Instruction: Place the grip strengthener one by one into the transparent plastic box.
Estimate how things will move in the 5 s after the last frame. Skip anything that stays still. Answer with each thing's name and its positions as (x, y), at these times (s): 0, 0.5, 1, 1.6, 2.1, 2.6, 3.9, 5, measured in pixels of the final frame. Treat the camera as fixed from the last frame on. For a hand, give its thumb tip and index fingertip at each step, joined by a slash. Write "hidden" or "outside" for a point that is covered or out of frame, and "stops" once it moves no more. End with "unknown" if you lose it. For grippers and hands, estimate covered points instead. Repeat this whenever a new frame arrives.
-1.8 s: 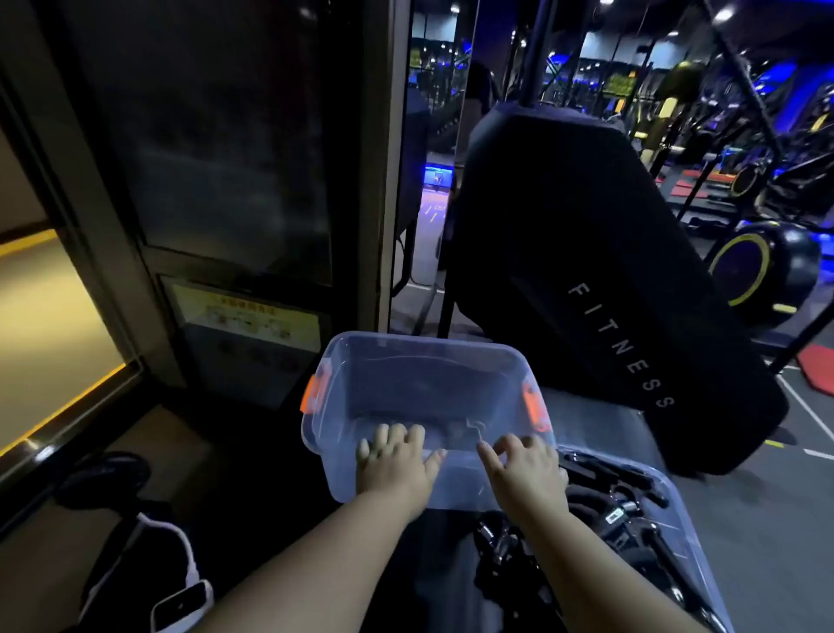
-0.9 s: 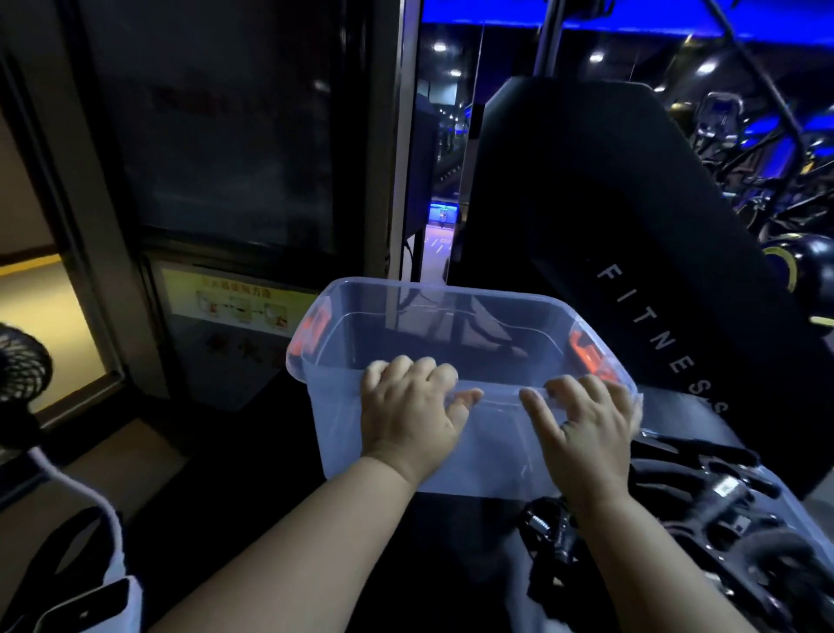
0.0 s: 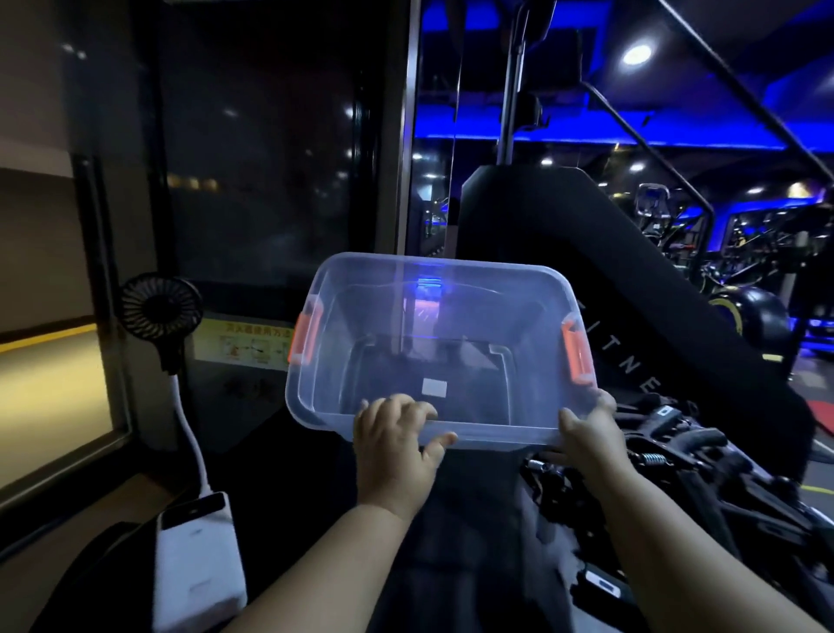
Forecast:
transparent plastic box with orange latches: (440, 355) (427, 369) (426, 378) stops
black grip strengthener: hidden hidden hidden (653, 517) (653, 517) (653, 517) (646, 531) (562, 522)
left hand: (451, 430)/(429, 422) (429, 443)/(408, 477) (430, 464)/(416, 482) (446, 471)/(446, 487) stops
right hand: (561, 419)/(578, 393) (558, 455)/(573, 422) (550, 461)/(579, 447) (581, 502)/(588, 458) (634, 531)/(667, 486) (651, 531)/(721, 499) (633, 558)/(660, 504) (567, 532)/(586, 456)

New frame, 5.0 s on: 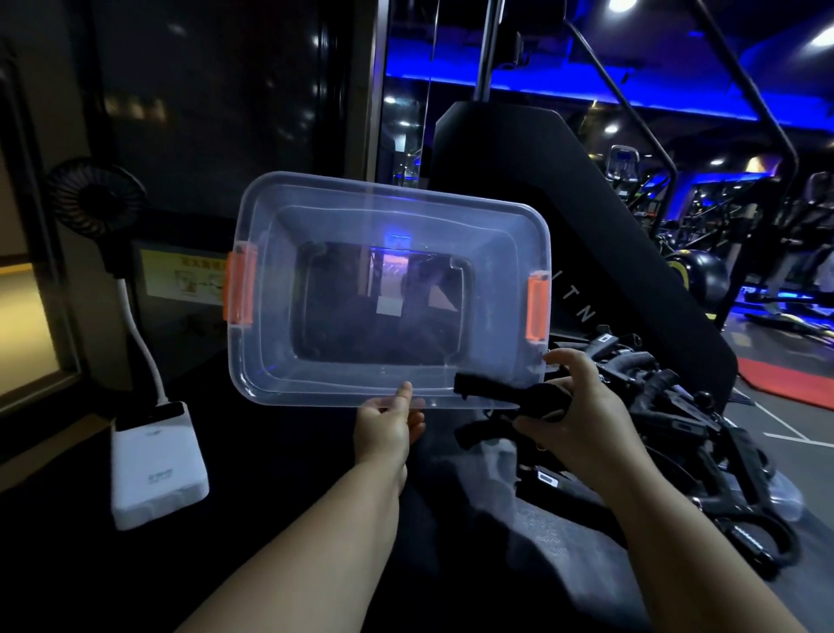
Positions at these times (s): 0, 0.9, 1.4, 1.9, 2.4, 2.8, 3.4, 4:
black grip strengthener: (511, 407) (482, 424) (486, 419) (495, 341) (469, 338) stops
left hand: (405, 382)/(403, 398) (379, 377)/(379, 401) (372, 385)/(362, 403) (372, 386)/(355, 401) (363, 384)/(352, 399) (355, 383)/(351, 400) stops
right hand: (515, 425)/(538, 358) (480, 398)/(484, 358) (489, 419)/(508, 359) (497, 336)/(525, 273) (478, 336)/(480, 297) (480, 321)/(482, 287) (467, 340)/(472, 296) (465, 371)/(471, 302)

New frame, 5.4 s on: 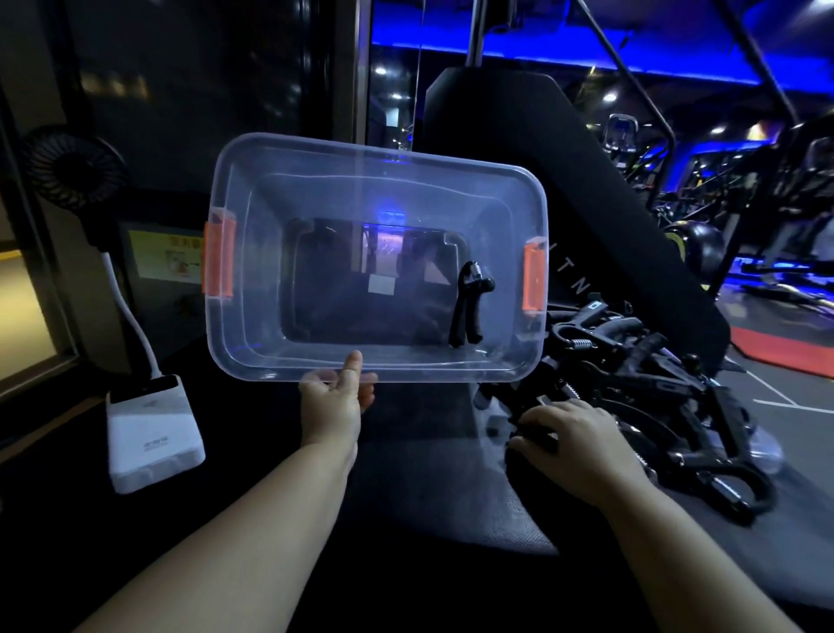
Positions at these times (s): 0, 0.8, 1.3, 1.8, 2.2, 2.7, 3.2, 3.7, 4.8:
black grip strengthener: (541, 437) (536, 452) (527, 452) (528, 453) (525, 453) (520, 462) (513, 468) (469, 329) (449, 302)
right hand: (510, 440)/(520, 426) (508, 417)/(529, 405) (506, 428)/(535, 441) (505, 443)/(555, 435) (501, 461)/(536, 433) (491, 467)/(543, 440) (478, 435)/(475, 418) (479, 303)/(487, 267) (458, 302)/(471, 285)

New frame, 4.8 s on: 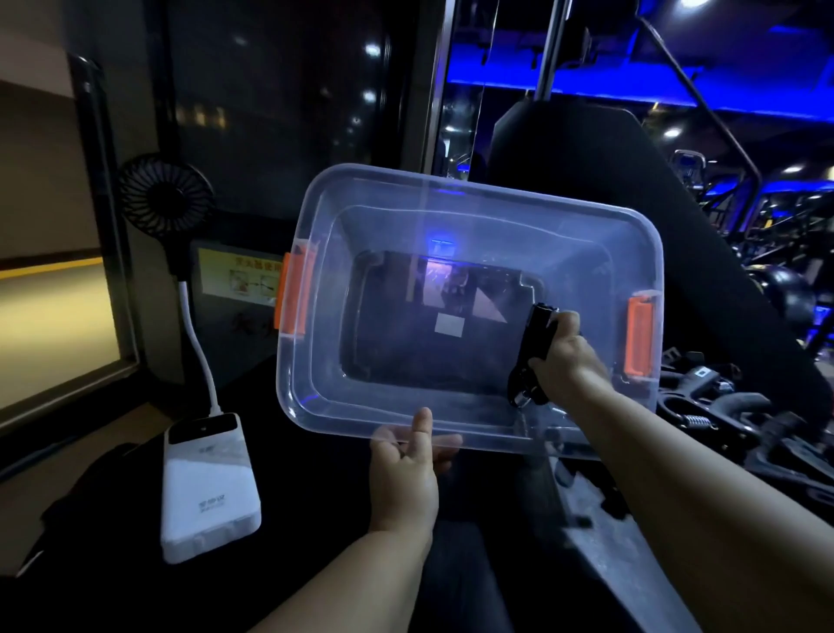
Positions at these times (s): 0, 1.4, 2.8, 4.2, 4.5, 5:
black grip strengthener: (710, 405) (710, 405) (710, 405) (710, 405) (709, 415) (735, 411)
right hand: (541, 355)/(559, 338) (519, 377)/(508, 331) (609, 377)/(618, 365) (677, 412)/(724, 405) (697, 425)/(714, 405) (756, 417)/(756, 408)

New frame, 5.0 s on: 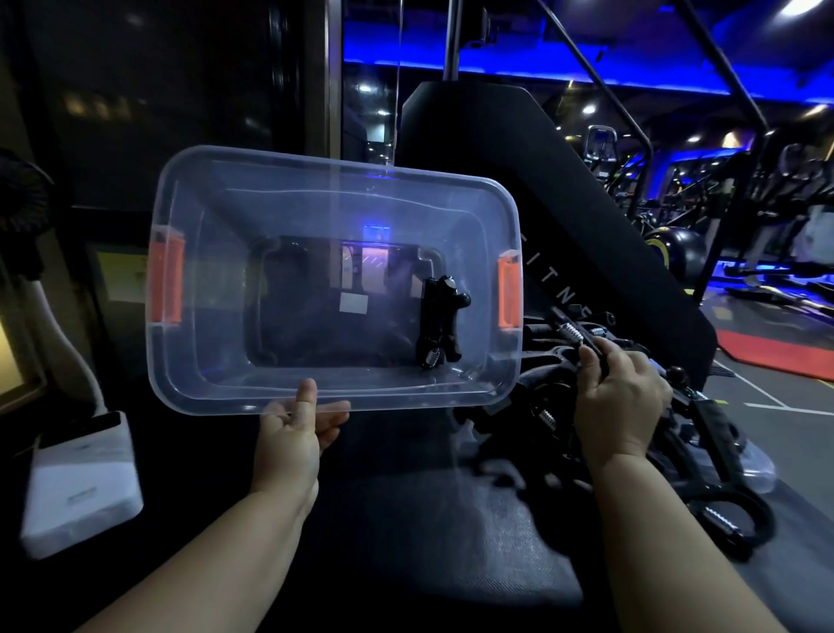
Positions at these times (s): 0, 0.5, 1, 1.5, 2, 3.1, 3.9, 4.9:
black grip strengthener: (584, 347) (561, 329) (504, 329) (459, 326) (422, 323) (416, 323) stops
right hand: (591, 348)/(600, 342) (618, 329)/(599, 327) (545, 309)/(538, 303) (449, 315)/(460, 305) (417, 306)/(427, 297) (420, 317)/(427, 284) (405, 328)/(415, 271) (494, 354)/(517, 330)

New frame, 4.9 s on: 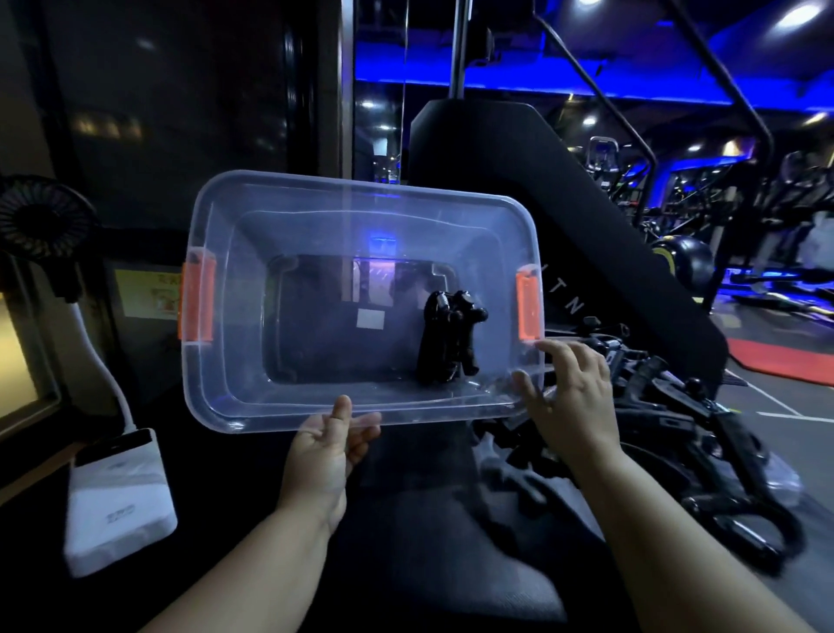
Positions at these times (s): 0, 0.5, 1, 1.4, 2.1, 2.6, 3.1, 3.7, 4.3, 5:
black grip strengthener: hidden (590, 398) (590, 398) (579, 395) (578, 389) (597, 377) (644, 388) (536, 455) (510, 463) (504, 466)
right hand: (518, 369)/(538, 344) (566, 401)/(595, 396) (575, 364)/(604, 363) (551, 365)/(597, 359) (540, 372)/(585, 355) (576, 347)/(605, 328) (615, 348)/(649, 329) (524, 433)/(537, 386) (544, 365)/(532, 434) (531, 366)/(511, 475)

